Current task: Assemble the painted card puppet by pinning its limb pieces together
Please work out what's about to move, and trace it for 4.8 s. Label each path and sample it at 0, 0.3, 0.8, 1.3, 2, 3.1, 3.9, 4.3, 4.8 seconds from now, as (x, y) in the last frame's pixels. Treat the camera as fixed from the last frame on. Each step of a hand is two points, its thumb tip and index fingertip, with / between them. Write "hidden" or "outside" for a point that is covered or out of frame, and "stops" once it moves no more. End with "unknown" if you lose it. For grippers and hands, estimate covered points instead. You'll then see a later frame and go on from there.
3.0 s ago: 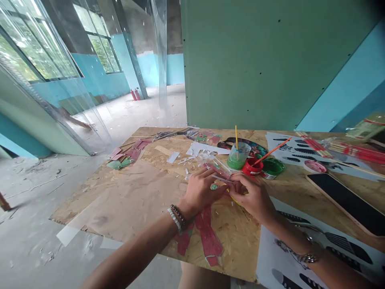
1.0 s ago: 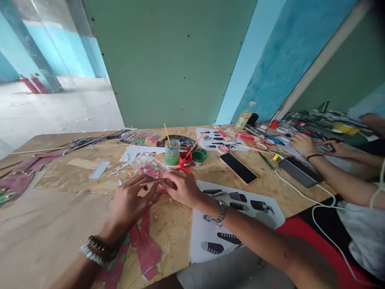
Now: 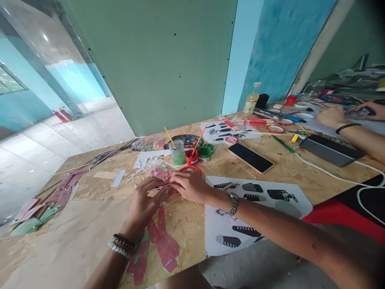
pink and green card puppet body: (162, 182) (162, 183) (162, 183) (153, 174) (166, 182) (173, 175) (176, 166) stops
left hand: (168, 187)/(168, 186) (166, 187)/(170, 185) (166, 188)/(170, 187) (149, 176)/(152, 180) (134, 184)/(144, 194) (162, 183)/(165, 185) (166, 186)/(169, 192) (166, 188)/(166, 200) (158, 179)/(157, 178)
right hand: (170, 184)/(168, 186) (171, 184)/(170, 186) (172, 185)/(172, 188) (180, 169)/(177, 173) (171, 178)/(172, 168) (178, 163)/(181, 167) (172, 171)/(181, 174) (176, 166)/(183, 169) (174, 169)/(183, 173)

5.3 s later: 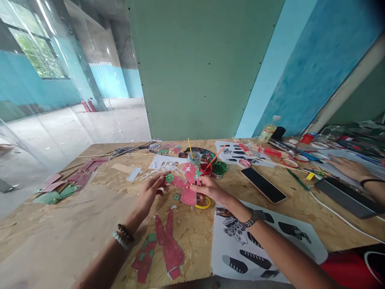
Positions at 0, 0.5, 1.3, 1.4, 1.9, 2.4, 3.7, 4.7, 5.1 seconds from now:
pink and green card puppet body: (189, 181) (194, 179) (196, 176) (195, 177) (194, 179) (194, 178) (196, 175) (193, 176) (189, 184)
left hand: (166, 175)/(171, 173) (173, 181)/(173, 178) (180, 192)/(179, 190) (177, 194)/(179, 194) (180, 193)/(176, 197) (180, 191)/(175, 198) (179, 190)/(176, 195) (177, 186)/(173, 194) (181, 192)/(180, 192)
right hand: (188, 188)/(198, 190) (193, 179)/(202, 184) (195, 176)/(195, 177) (194, 178)/(196, 178) (192, 179)/(192, 177) (191, 179)/(193, 180) (194, 175)/(194, 173) (192, 178)/(195, 180) (190, 181)/(197, 187)

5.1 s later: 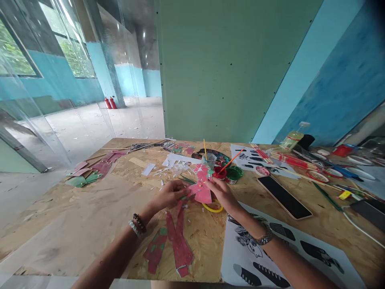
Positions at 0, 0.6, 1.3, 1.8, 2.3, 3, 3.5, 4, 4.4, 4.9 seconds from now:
pink and green card puppet body: (202, 185) (198, 189) (194, 189) (190, 185) (187, 183) (187, 181) (157, 168) (164, 168) (173, 171) (178, 175)
left hand: (194, 192)/(192, 192) (196, 194)/(192, 197) (193, 188)/(189, 197) (194, 188)/(182, 193) (192, 184)/(184, 191) (194, 189)/(182, 192) (162, 165)/(159, 174) (166, 167)/(166, 174) (174, 172)/(171, 181) (181, 176)/(174, 184)

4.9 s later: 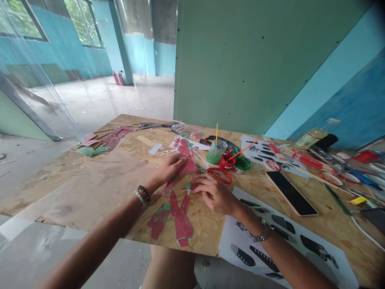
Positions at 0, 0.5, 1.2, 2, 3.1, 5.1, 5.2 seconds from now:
narrow pink card limb piece: (174, 203) (174, 203) (174, 203) (181, 201) (191, 194) (198, 176) (198, 176)
right hand: (204, 191)/(192, 195) (202, 190)/(189, 189) (189, 220)/(171, 219) (197, 197)/(189, 207) (193, 197)/(196, 199) (189, 206)/(188, 204) (189, 207)/(188, 204)

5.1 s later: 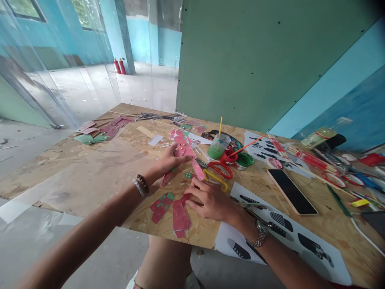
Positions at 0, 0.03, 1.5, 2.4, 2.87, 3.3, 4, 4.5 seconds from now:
pink and green card puppet body: (183, 148) (183, 148) (186, 149) (192, 153) (184, 144) (186, 146) stops
narrow pink card limb piece: (198, 170) (198, 169) (196, 180) (196, 180) (196, 165) (196, 169) (195, 172) (195, 172)
narrow pink card limb piece: (187, 197) (187, 197) (211, 175) (201, 170) (203, 173) (205, 173) (205, 169) (205, 168)
right hand: (187, 199)/(186, 197) (187, 199)/(187, 197) (208, 168)/(214, 173) (199, 174)/(200, 174) (196, 179)/(199, 178) (199, 178)/(201, 180) (206, 170)/(205, 170) (205, 170)/(203, 169)

